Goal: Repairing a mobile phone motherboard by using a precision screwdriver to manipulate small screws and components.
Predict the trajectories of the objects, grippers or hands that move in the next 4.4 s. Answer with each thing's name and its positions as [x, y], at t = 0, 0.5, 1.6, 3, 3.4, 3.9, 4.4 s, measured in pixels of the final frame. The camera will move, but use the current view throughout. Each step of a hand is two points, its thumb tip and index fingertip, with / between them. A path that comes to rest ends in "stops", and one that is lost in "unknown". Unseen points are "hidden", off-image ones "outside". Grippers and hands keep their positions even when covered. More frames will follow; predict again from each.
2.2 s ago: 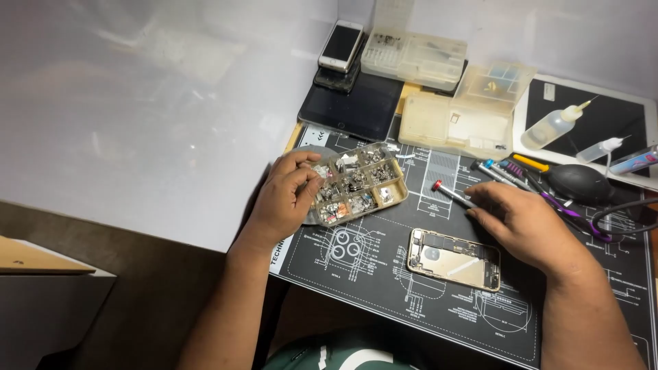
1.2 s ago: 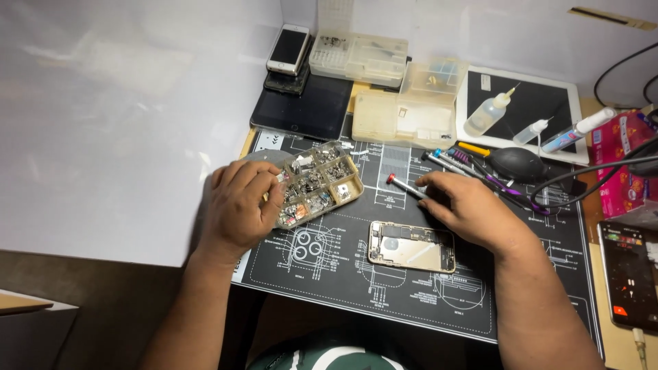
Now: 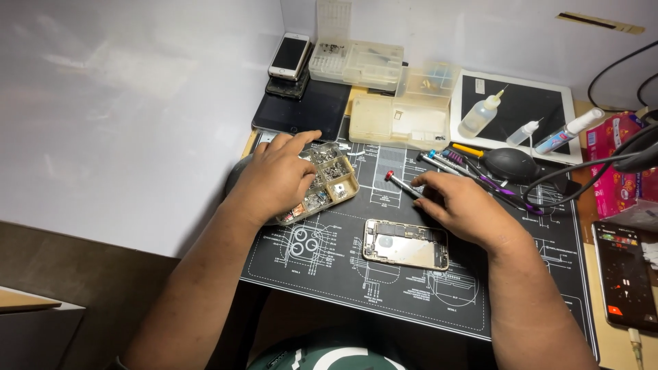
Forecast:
left hand: [308, 180]/[312, 180] [307, 176]/[306, 175] [305, 176]/[302, 176] [304, 161]/[299, 172] [307, 171]/[301, 177] [303, 176]/[300, 162] [305, 182]/[306, 181]

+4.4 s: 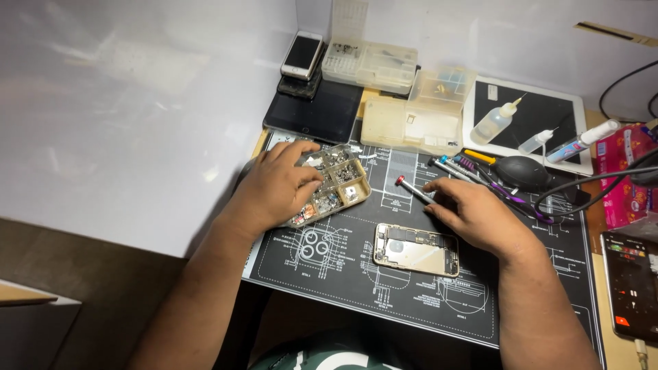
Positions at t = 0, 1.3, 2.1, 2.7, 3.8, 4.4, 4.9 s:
left hand: [316, 184]/[316, 182] [330, 170]/[320, 178] [325, 165]/[318, 175] [324, 169]/[314, 179] [325, 178]/[325, 178] [320, 174]/[315, 183] [315, 177]/[315, 187]

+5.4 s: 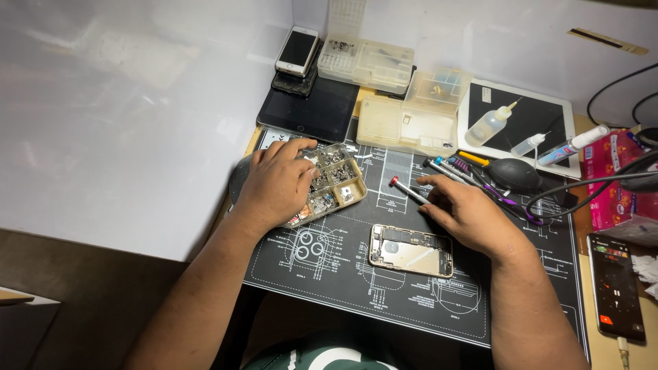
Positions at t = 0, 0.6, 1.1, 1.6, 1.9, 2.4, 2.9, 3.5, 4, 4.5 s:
left hand: [311, 173]/[313, 182] [319, 180]/[315, 179] [317, 182]/[313, 182] [308, 174]/[306, 176] [311, 173]/[309, 174] [319, 169]/[317, 170] [340, 153]/[333, 166] [334, 151]/[327, 165] [327, 151]/[319, 167] [329, 152]/[317, 168]
right hand: [423, 207]/[417, 179] [425, 208]/[419, 182] [425, 204]/[419, 178] [427, 208]/[421, 182] [425, 206]/[421, 181] [426, 203]/[422, 180] [428, 196]/[424, 178] [426, 196]/[421, 181] [424, 197]/[420, 183] [367, 183]/[371, 173]

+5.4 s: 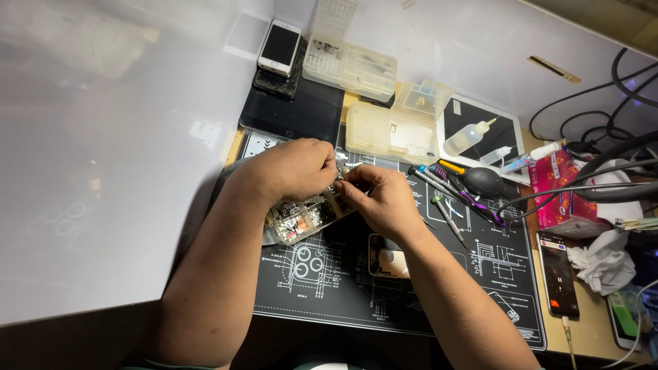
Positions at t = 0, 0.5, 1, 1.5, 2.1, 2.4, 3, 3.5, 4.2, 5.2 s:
left hand: [327, 164]/[313, 182] [322, 163]/[312, 182] [322, 162]/[310, 179] [323, 162]/[311, 180] [321, 163]/[309, 181] [326, 164]/[314, 183] [327, 164]/[317, 183] [324, 161]/[315, 179] [328, 158]/[321, 176] [331, 165]/[332, 175]

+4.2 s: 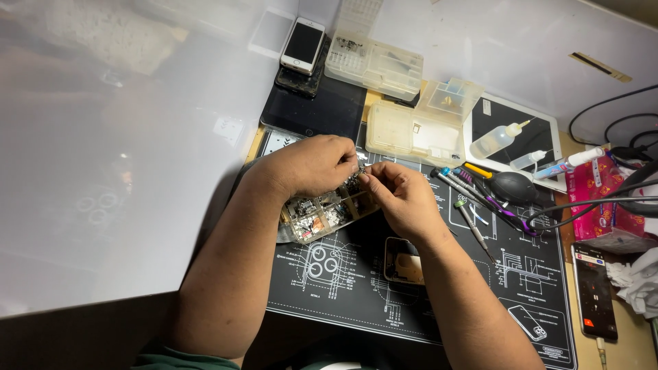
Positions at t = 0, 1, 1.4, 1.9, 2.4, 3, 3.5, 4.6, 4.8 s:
left hand: [347, 159]/[340, 177] [351, 166]/[351, 175] [352, 170]/[349, 177] [354, 170]/[351, 178] [354, 169]/[351, 176] [354, 168]/[353, 173] [348, 168]/[360, 169] [351, 168]/[367, 168] [351, 168]/[368, 166]

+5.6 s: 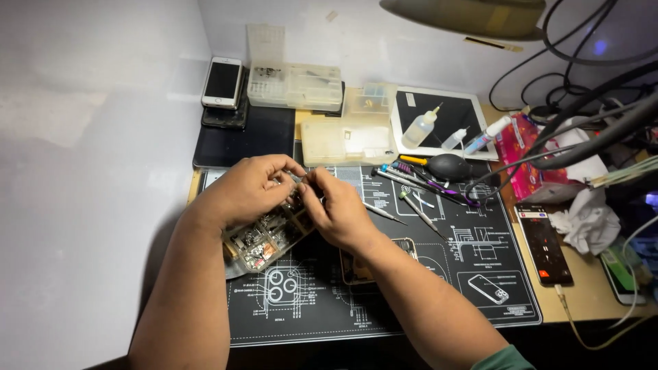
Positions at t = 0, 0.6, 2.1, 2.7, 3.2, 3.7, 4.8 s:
silver precision screwdriver with red cap: [375, 210] hidden [378, 202] [402, 195] [406, 187] [396, 193] [395, 195]
left hand: [283, 189]/[300, 179] [280, 188]/[297, 181] [296, 204]/[305, 199] [294, 191]/[305, 187] [330, 196]/[327, 191] [346, 213]/[346, 206] [341, 208]/[337, 209]
right hand: [303, 188]/[304, 189] [326, 191]/[329, 193] [387, 211]/[388, 208] [380, 209]/[378, 203] [383, 199]/[384, 194] [376, 204]/[375, 193] [371, 206]/[371, 196]

